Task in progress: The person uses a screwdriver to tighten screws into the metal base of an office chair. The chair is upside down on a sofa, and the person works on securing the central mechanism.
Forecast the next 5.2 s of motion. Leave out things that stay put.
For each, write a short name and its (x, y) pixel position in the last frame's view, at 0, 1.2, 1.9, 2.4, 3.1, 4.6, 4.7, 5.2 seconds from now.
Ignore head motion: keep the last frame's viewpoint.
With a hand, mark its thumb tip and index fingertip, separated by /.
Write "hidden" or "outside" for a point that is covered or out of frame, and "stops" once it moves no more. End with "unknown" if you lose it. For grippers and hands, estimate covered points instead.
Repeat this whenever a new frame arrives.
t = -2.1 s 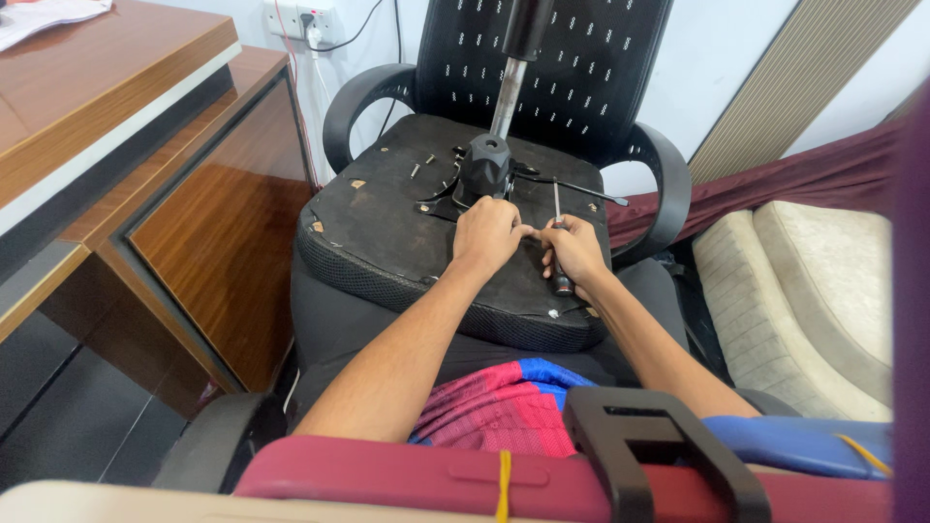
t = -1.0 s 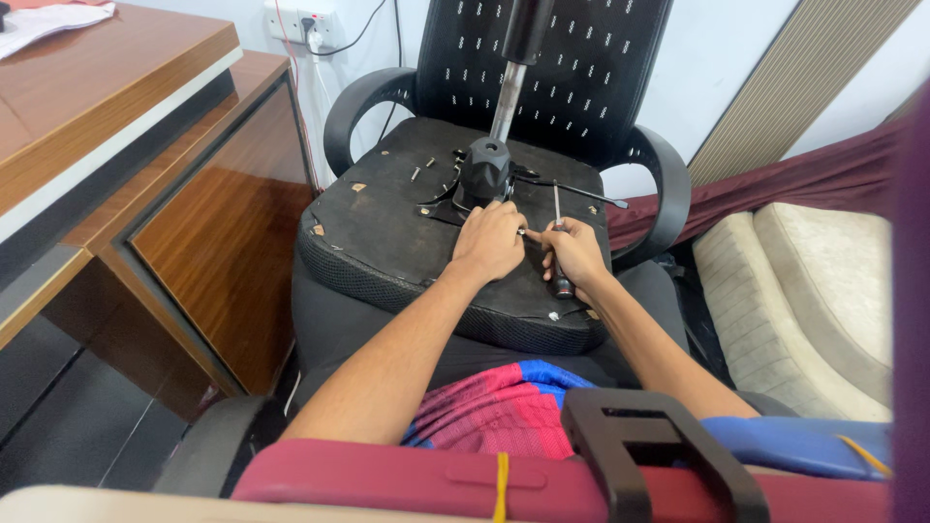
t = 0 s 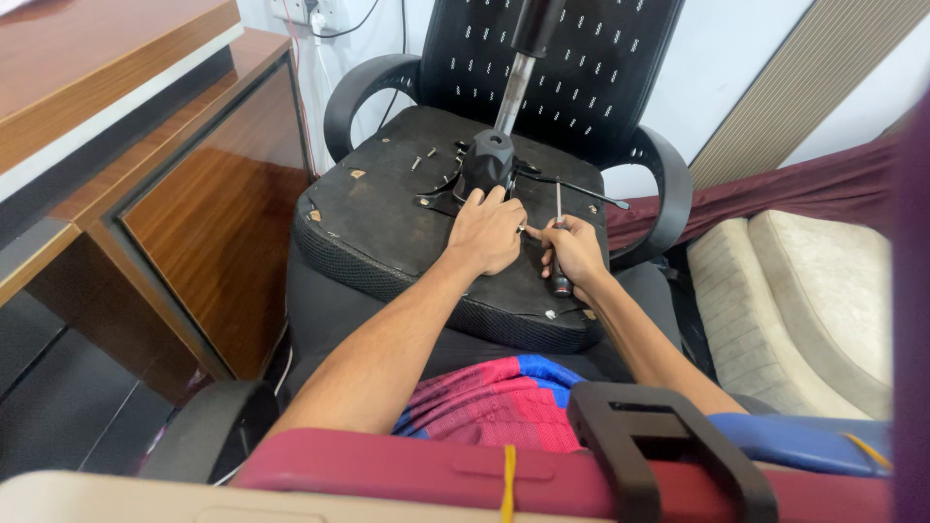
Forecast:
red and black screwdriver: (559, 244) (559, 243) (550, 240) (556, 232) (578, 170) (571, 168) (566, 170) (560, 165)
right hand: (543, 236)/(547, 238) (542, 234)/(546, 234) (544, 227)/(532, 226) (548, 243)/(566, 209) (590, 132)/(614, 116) (579, 135)/(613, 104) (574, 137)/(606, 107) (586, 125)/(588, 89)

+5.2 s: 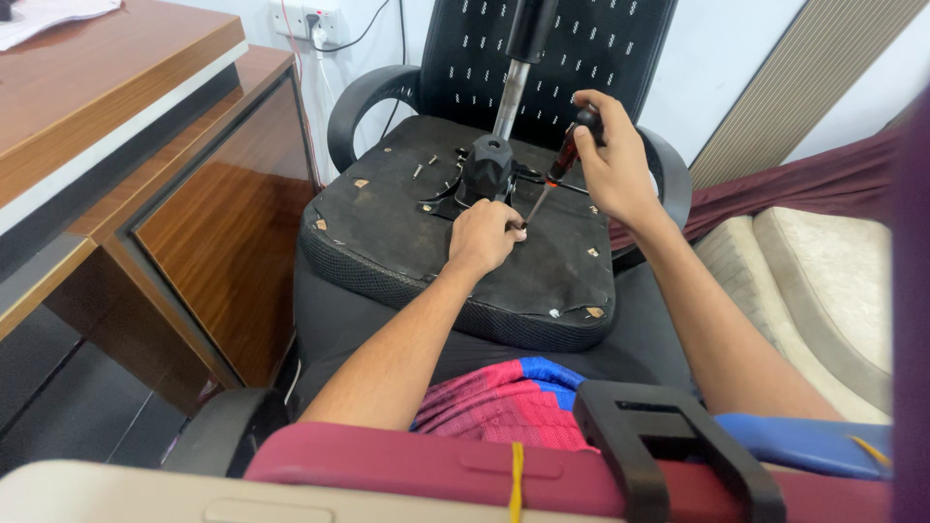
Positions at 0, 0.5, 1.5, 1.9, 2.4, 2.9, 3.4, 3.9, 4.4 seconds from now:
left hand: (523, 234)/(521, 225) (532, 224)/(522, 228) (578, 165)/(568, 155) (561, 165)/(564, 151) (566, 160)/(565, 156) (586, 168)/(573, 147) (581, 167)/(570, 156) (568, 169)/(576, 154) (578, 171)/(563, 140)
right hand: (582, 130)/(582, 95) (573, 120)/(575, 100) (580, 124)/(572, 103) (555, 122)/(556, 106) (573, 117)/(560, 96) (603, 127)/(590, 100) (589, 126)/(580, 104) (589, 117)/(585, 104) (590, 121)/(572, 95)

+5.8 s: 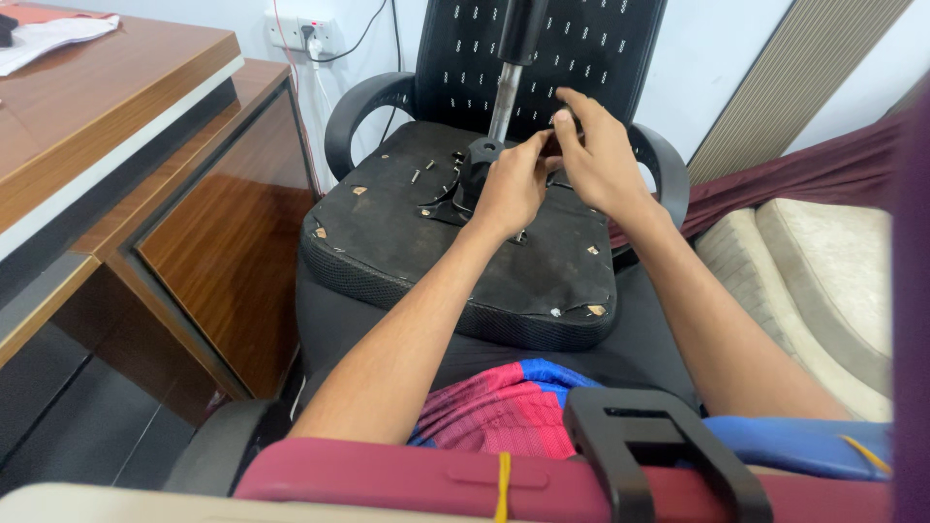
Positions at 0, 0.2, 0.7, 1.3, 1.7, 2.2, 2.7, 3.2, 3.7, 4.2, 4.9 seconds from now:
left hand: (545, 158)/(557, 128) (554, 154)/(553, 127) (564, 147)/(539, 115) (552, 147)/(542, 129) (551, 149)/(553, 128) (571, 161)/(559, 128) (578, 132)/(551, 104) (566, 136)/(549, 120) (554, 146)/(558, 122) (558, 141)/(572, 132) (554, 157)/(536, 114)
right hand: (561, 110)/(561, 88) (559, 116)/(553, 91) (557, 118)/(545, 87) (546, 118)/(540, 97) (554, 113)/(555, 101) (559, 112)/(571, 102) (569, 118)/(561, 94) (564, 115)/(553, 91) (549, 120)/(553, 105) (549, 114)/(562, 107) (561, 113)/(555, 94)

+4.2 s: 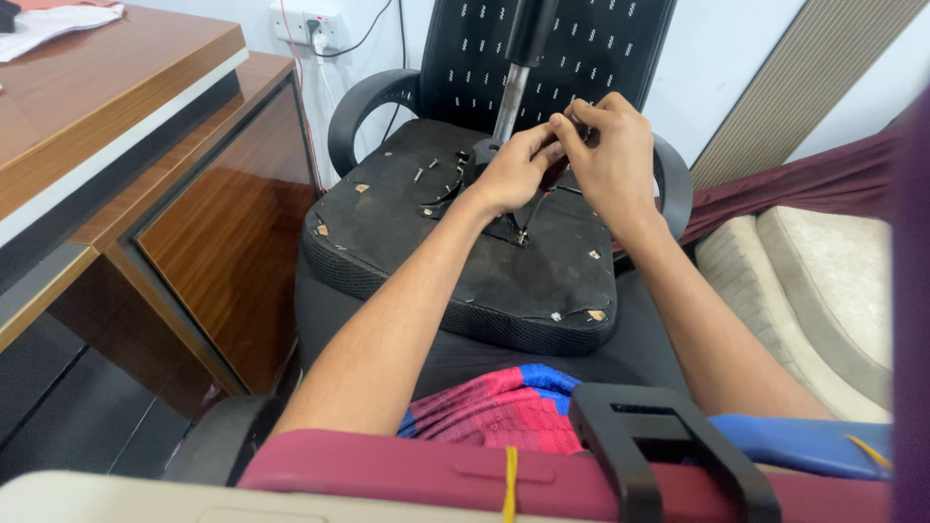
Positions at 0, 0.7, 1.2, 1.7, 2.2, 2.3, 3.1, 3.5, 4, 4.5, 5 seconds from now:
red and black screwdriver: (552, 173) (555, 158) (553, 151) (538, 153) (552, 156) (554, 160) (548, 160) stops
left hand: (564, 143)/(577, 135) (560, 159)/(542, 116) (576, 134)/(558, 116) (561, 133)/(548, 111) (564, 141)/(576, 110) (572, 137)/(579, 110) (575, 147)/(545, 113) (561, 122)/(544, 114) (567, 130)/(557, 113) (561, 151)/(545, 117) (565, 128)/(552, 113)
right hand: (556, 116)/(569, 109) (568, 116)/(562, 96) (572, 124)/(560, 97) (550, 124)/(545, 98) (565, 116)/(570, 107) (567, 116)/(573, 105) (561, 122)/(552, 95) stops

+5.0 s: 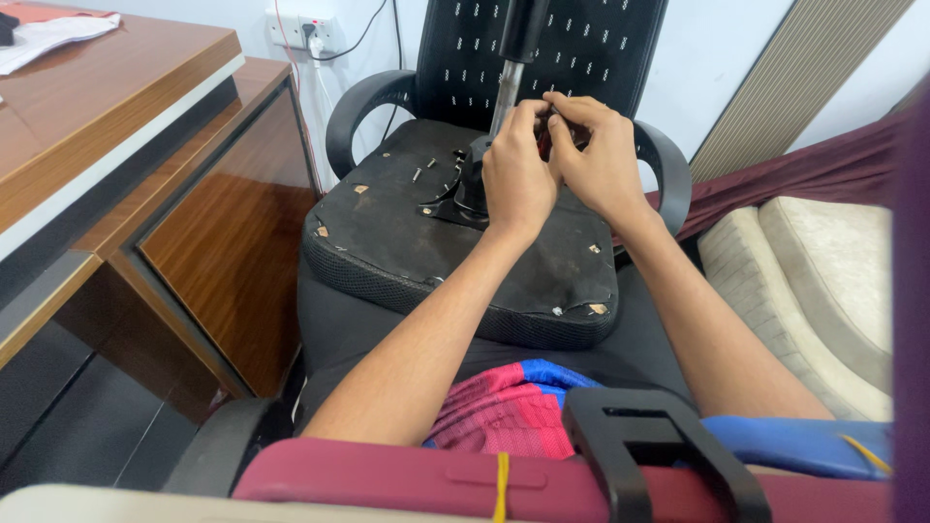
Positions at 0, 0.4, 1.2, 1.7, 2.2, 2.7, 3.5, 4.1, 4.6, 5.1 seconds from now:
red and black screwdriver: (542, 154) (541, 158) (555, 152) (552, 155) (555, 162) (554, 161) (552, 172) (561, 163) (580, 241) (584, 232)
left hand: (559, 126)/(546, 113) (556, 134)/(555, 111) (576, 131)/(556, 129) (574, 138)/(563, 121) (567, 156)/(571, 132) (573, 163)/(559, 131) (553, 154)/(556, 133) (547, 123)/(549, 117) (526, 241)/(519, 208) (517, 246)/(502, 198)
right hand: (557, 120)/(548, 95) (551, 122)/(552, 99) (571, 120)/(567, 91) (567, 118)/(564, 103) (567, 121)/(570, 114) (580, 122)/(571, 104) (554, 122)/(561, 111) (559, 180)/(561, 174) (583, 251)/(590, 248) (592, 247)/(588, 219)

